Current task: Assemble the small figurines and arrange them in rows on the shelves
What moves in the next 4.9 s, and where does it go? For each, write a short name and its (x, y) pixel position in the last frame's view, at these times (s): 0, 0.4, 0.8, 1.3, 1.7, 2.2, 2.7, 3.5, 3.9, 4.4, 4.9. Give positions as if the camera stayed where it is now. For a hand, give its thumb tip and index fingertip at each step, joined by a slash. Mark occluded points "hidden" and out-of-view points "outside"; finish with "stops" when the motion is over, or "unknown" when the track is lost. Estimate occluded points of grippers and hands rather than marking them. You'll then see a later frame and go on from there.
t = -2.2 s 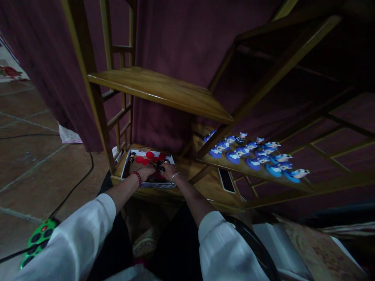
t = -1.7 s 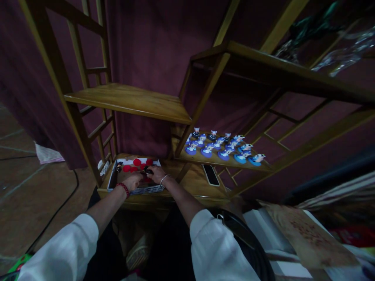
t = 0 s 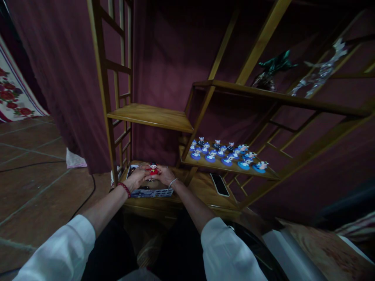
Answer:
small black-haired figurine on a red base: (154, 169) (152, 165) (150, 159) (149, 153) (148, 145) (144, 127) (142, 112) (141, 103) stops
left hand: (151, 174)/(152, 168) (150, 171)/(151, 165) (148, 166)/(148, 160) (146, 161)/(146, 156) (144, 153)/(144, 148) (138, 135)/(139, 129) (135, 117)/(137, 114) (136, 109)/(138, 105) (133, 109)/(138, 106) (135, 106)/(138, 104) (132, 108)/(138, 107)
right hand: (152, 177)/(153, 173) (150, 175)/(151, 169) (149, 170)/(149, 164) (145, 166)/(145, 160) (144, 158)/(144, 151) (139, 141)/(142, 133) (136, 123)/(140, 117) (137, 108)/(142, 105) (138, 108)/(141, 105) stops

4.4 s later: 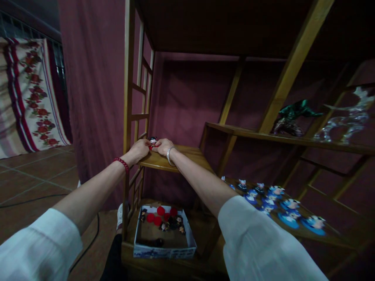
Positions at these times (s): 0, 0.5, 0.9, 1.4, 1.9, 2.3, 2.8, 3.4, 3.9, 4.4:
left hand: (151, 148)/(153, 146) (148, 151)/(153, 149) (148, 151)/(153, 149) (148, 149)/(152, 148) (154, 156)/(158, 152) (160, 180)/(167, 166) (161, 205)/(170, 190) (160, 232)/(164, 231) unknown
right hand: (151, 151)/(155, 148) (152, 150)/(156, 149) (153, 150)/(155, 149) (155, 152)/(157, 149) (158, 155)/(159, 156) (167, 168)/(162, 166) (172, 195)/(165, 189) (171, 233)/(166, 232) (169, 250)/(168, 252) (172, 229)/(169, 227)

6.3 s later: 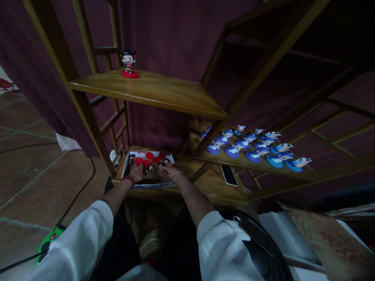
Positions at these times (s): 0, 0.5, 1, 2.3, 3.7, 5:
round red figurine base: (139, 162) (139, 162) (139, 161) (141, 161) hidden (153, 169)

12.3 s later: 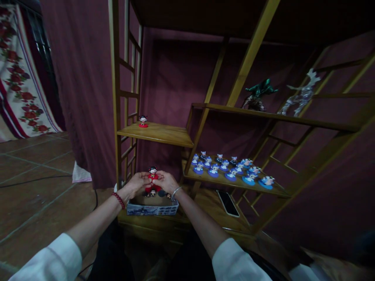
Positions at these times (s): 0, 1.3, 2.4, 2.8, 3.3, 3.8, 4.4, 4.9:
small figurine with black hair buns: (153, 173) (155, 149) (162, 122) (161, 121) stops
round red figurine base: (154, 177) (155, 155) (162, 129) (161, 127) stops
left hand: (153, 180)/(152, 176) (153, 159)/(154, 155) (156, 138)/(160, 130) (158, 134)/(158, 131) (159, 130)/(159, 129) stops
right hand: (153, 182)/(153, 176) (154, 161)/(155, 155) (160, 131)/(162, 131) (159, 128)/(162, 128) stops

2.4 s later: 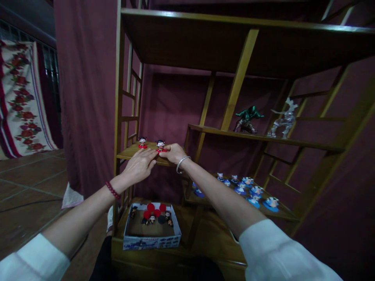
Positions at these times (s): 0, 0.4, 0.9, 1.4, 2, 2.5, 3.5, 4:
left hand: (156, 162)/(159, 153) (157, 157)/(157, 153) (158, 153)/(158, 150) stops

